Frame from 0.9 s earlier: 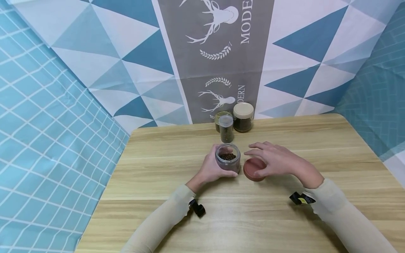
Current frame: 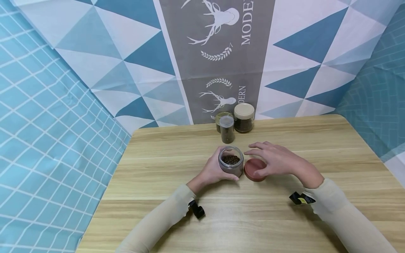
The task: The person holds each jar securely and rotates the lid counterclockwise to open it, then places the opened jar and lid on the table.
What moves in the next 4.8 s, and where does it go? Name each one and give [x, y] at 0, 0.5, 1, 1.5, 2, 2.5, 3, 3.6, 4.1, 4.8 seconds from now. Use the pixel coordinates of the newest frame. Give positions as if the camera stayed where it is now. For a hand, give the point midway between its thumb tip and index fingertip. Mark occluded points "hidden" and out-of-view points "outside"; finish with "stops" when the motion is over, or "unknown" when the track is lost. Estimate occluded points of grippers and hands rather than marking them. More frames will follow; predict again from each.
left hand: [232, 164] [231, 161] [222, 148] [206, 143] [202, 145] [204, 149] [204, 150] unknown
right hand: [246, 166] [248, 165] [247, 164] [249, 163] [249, 160] [250, 151] [236, 134] [226, 123] [221, 116] [217, 124]

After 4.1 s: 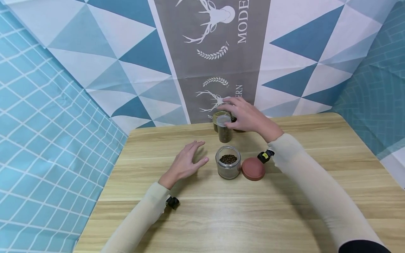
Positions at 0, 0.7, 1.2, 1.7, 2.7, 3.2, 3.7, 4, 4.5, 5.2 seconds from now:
slim clear spice jar: [224, 130] [224, 131] [224, 131] [226, 133] [226, 125] [226, 126] [229, 128] [231, 129] [236, 131] [238, 131]
small translucent plastic cap: [223, 121] [223, 122] [223, 123] [225, 125] [226, 116] [230, 117] [236, 119] [239, 121] [249, 125] [252, 126]
right hand: [218, 116] [214, 123] [215, 127] [216, 128] [217, 118] [219, 119] [225, 121] [229, 123] [238, 127] [242, 128]

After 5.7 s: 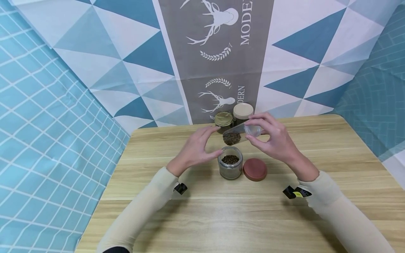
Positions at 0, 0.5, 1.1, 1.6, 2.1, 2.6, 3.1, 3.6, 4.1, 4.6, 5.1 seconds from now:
slim clear spice jar: [240, 134] [235, 134] [230, 136] [228, 135] [228, 136] [227, 136] stops
small translucent plastic cap: [254, 129] [249, 131] [242, 133] [239, 133] [239, 133] [237, 131] [238, 132] [238, 133] [237, 134] stops
left hand: [218, 139] [228, 136] [232, 137] [231, 135] [229, 138] [227, 138] [227, 138] [227, 141] [225, 143] stops
right hand: [244, 131] [240, 133] [233, 135] [231, 136] [231, 136] [234, 128] [231, 131] [232, 134] [232, 138] [236, 132] [232, 130]

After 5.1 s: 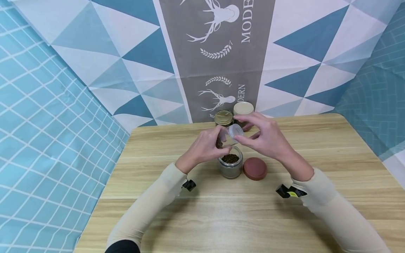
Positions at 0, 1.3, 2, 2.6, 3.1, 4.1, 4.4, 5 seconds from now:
right hand: [232, 129] [231, 140] [233, 130] [229, 134] [230, 138] [231, 133] [230, 129] [227, 135]

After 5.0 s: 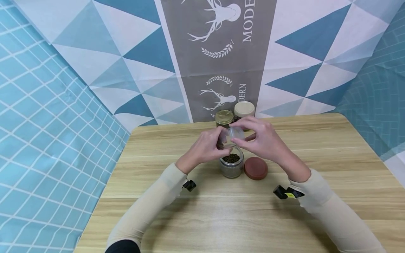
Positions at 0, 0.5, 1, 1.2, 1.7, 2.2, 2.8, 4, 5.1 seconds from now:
small translucent plastic cap: [237, 134] [237, 135] [236, 134] [236, 134] [236, 134] [237, 134] [237, 135] [250, 136] [273, 136]
right hand: [229, 135] [230, 140] [234, 136] [234, 132] [230, 132] [230, 136] [231, 139] [246, 139] [266, 138]

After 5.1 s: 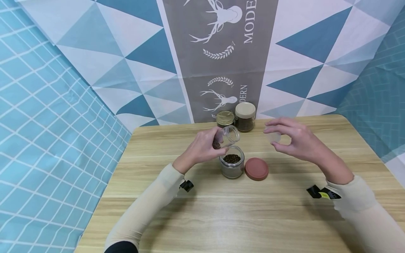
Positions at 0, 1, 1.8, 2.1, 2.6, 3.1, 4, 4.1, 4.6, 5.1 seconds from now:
slim clear spice jar: [225, 138] [225, 138] [226, 138] [226, 138] [226, 138] [226, 137] [211, 134] [209, 134] [199, 131] [203, 140]
small translucent plastic cap: [273, 136] [277, 155] [276, 163] [276, 165] stops
left hand: [221, 143] [221, 144] [222, 143] [222, 143] [222, 143] [222, 142] [209, 139] [208, 139] [203, 134] [207, 143]
right hand: [267, 139] [270, 161] [270, 170] [270, 173] [269, 174] stops

